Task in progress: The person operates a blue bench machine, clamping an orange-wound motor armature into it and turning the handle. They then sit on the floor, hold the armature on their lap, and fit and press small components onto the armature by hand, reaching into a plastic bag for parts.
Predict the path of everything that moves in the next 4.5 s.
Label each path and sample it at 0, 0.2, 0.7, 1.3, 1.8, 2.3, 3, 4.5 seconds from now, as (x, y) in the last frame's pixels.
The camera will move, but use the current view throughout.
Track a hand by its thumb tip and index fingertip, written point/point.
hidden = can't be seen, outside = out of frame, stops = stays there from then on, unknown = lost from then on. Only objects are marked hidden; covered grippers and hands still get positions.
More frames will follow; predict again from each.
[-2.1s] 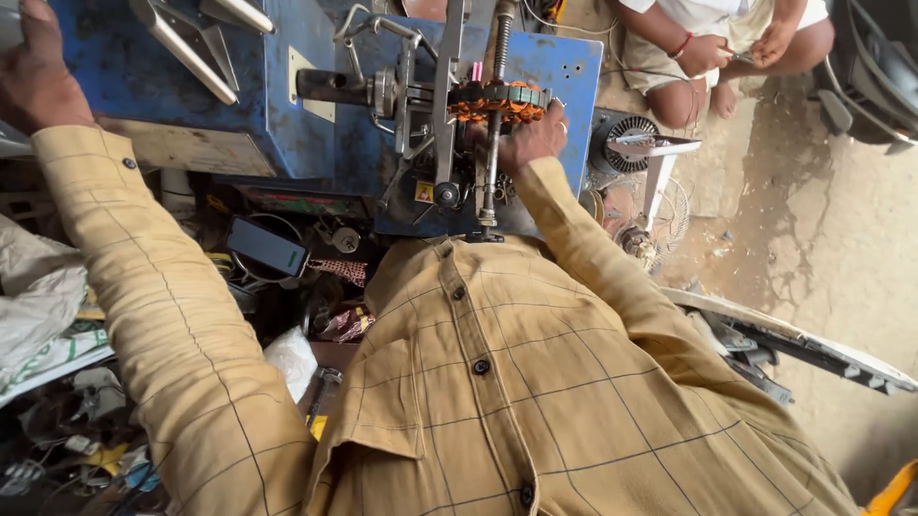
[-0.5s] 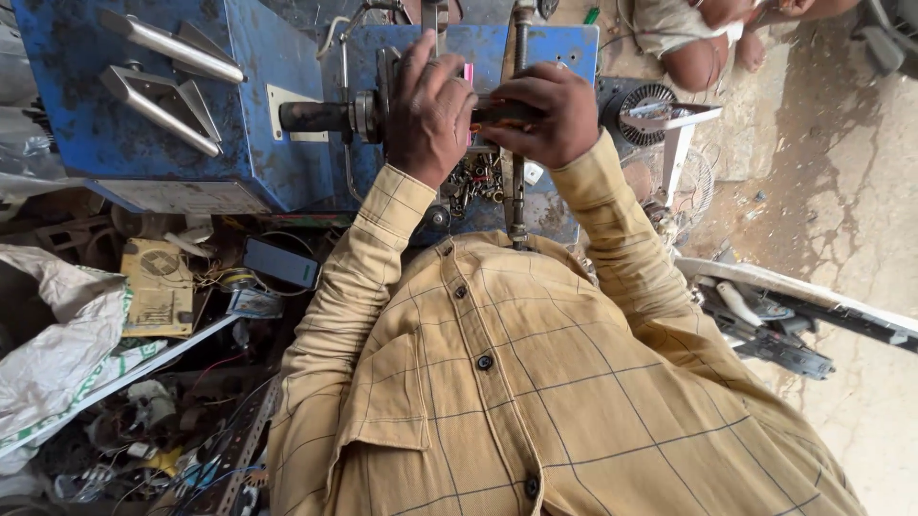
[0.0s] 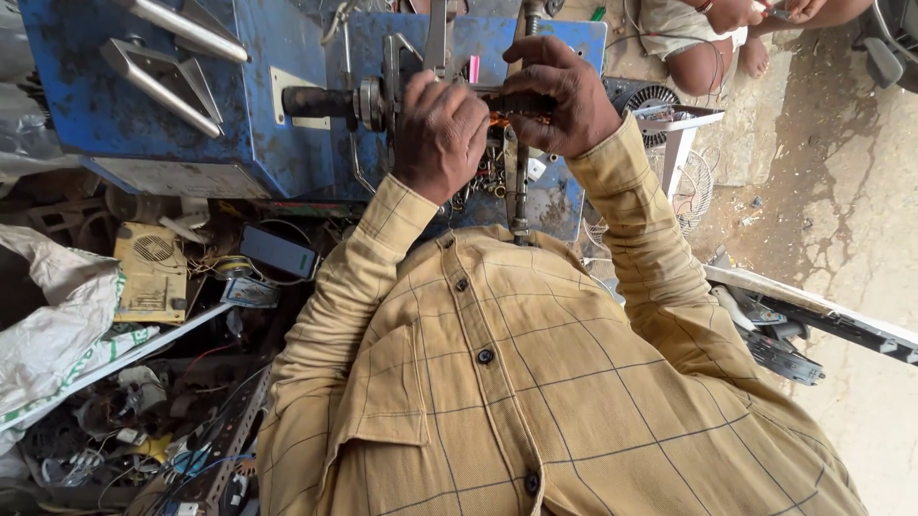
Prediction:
orange-wound motor armature: (516, 106) (516, 106) (530, 97) (516, 84) (503, 83) (505, 75) (496, 89) (482, 99)
left hand: (487, 117)/(480, 112) (478, 157)/(479, 161) (498, 159)/(503, 135) (412, 94)/(419, 86) (415, 94)/(424, 84) (385, 96)/(380, 64) (52, 107)/(34, 111) (361, 194)/(362, 190)
right hand: (512, 123)/(506, 91) (511, 127)/(507, 89) (593, 95)/(556, 86) (561, 83)/(532, 67) (547, 75)/(514, 68) (485, 116)/(566, 42) (489, 153)/(555, 75) (476, 138)/(545, 77)

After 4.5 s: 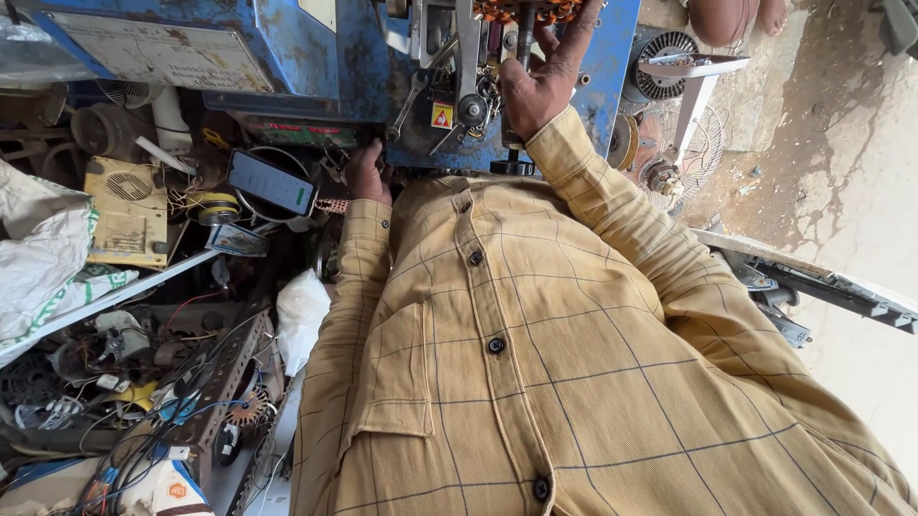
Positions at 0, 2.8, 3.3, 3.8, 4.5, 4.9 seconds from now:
orange-wound motor armature: (526, 9) outside outside outside outside outside
right hand: (513, 58)/outside (488, 57)/outside (489, 54)/outside (489, 53)/outside (493, 50)/outside (496, 48)/outside

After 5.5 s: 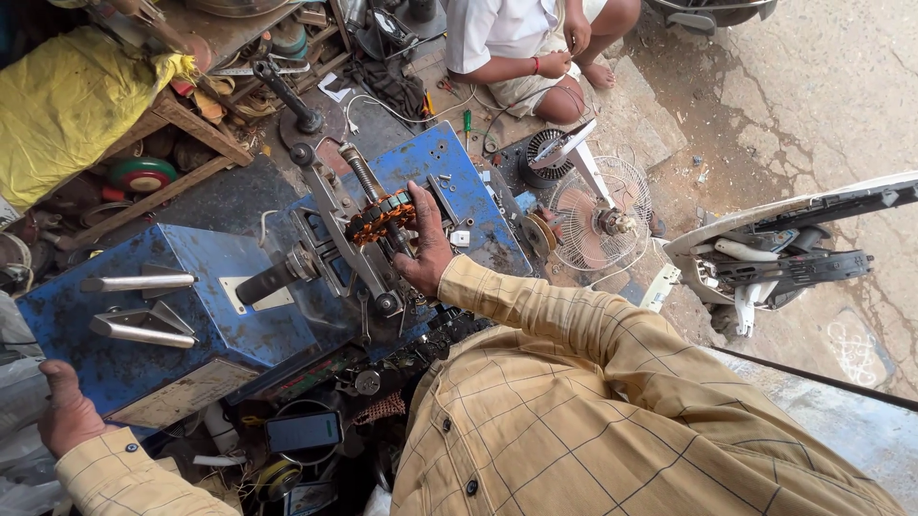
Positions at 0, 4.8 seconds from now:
orange-wound motor armature: (383, 218) (392, 199)
left hand: (42, 345)/(60, 365) (54, 367)/(78, 359)
right hand: (400, 255)/(410, 180) (404, 233)/(419, 154)

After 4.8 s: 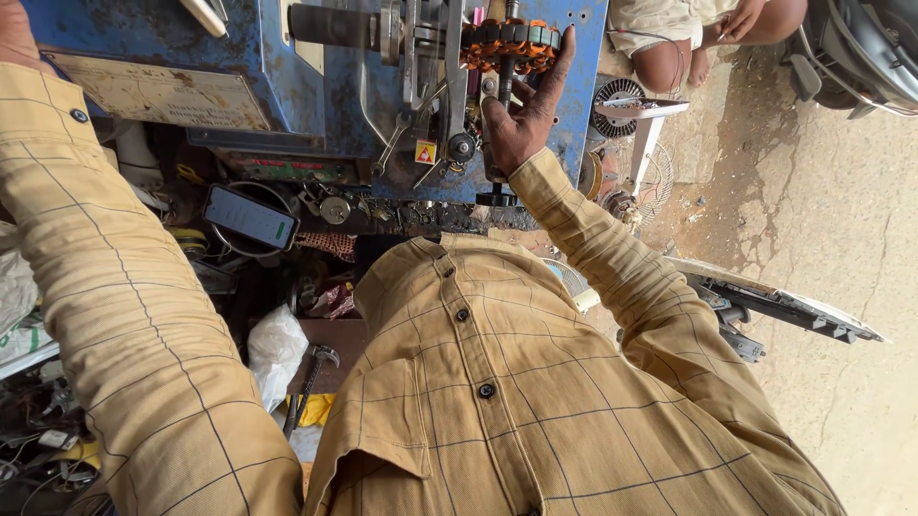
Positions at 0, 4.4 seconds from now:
orange-wound motor armature: (511, 44) (495, 60)
right hand: (491, 92)/(582, 13) (483, 108)/(566, 40)

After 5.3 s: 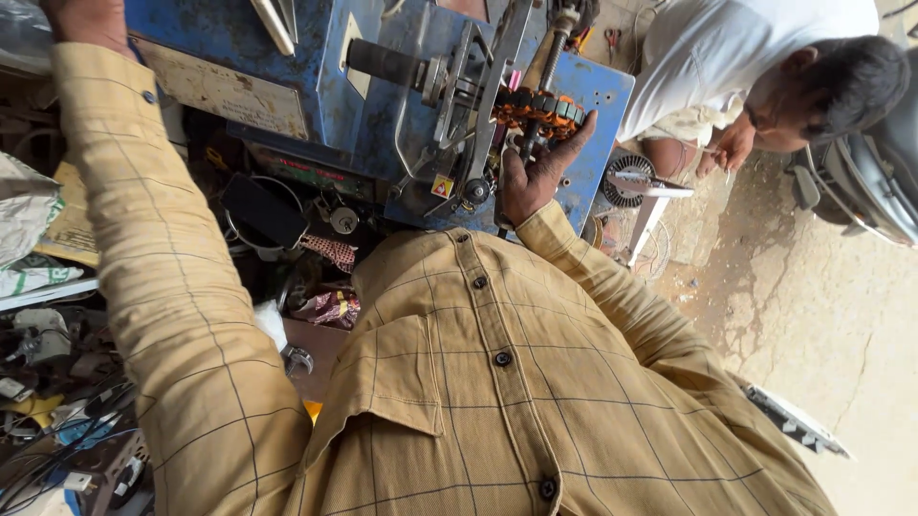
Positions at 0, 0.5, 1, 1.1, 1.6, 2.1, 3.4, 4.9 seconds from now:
orange-wound motor armature: (539, 112) (540, 115) (541, 115) (541, 116) (536, 119) (542, 130) stops
bent metal rotating winding arm: (409, 89) (409, 89) (409, 89) (409, 95) (423, 83) (417, 85) (387, 63) (387, 63)
right hand: (517, 155)/(595, 114) (517, 157)/(597, 115) (518, 158)/(597, 115) (518, 159)/(597, 117) (513, 161)/(591, 121) (527, 157)/(602, 115) (495, 140)/(555, 117) (558, 215)/(561, 215)

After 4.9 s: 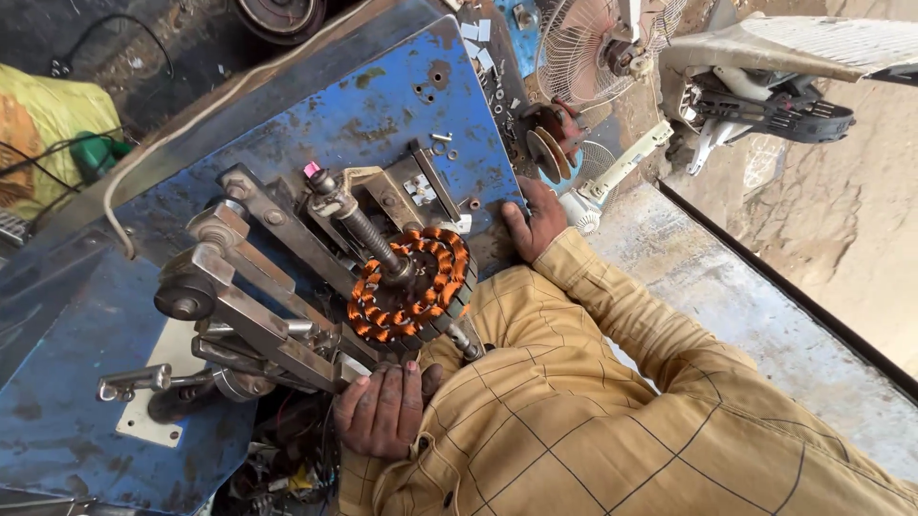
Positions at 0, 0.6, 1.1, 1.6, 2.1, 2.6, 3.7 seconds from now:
orange-wound motor armature: (412, 287) (412, 287) (412, 287) (412, 287) (412, 287) (412, 287) (413, 245)
left hand: (431, 366)/(409, 359) (435, 364)/(411, 361) (436, 367)/(413, 364) (428, 369)/(406, 366) (425, 360)/(401, 358) (436, 361)/(407, 357) (411, 309)/(397, 312)
right hand: (507, 205)/(512, 178) (509, 205)/(512, 182) (508, 205)/(513, 181) (503, 206)/(511, 182) (680, 113)/(672, 93) (644, 107)/(657, 71) (393, 266)/(385, 255)

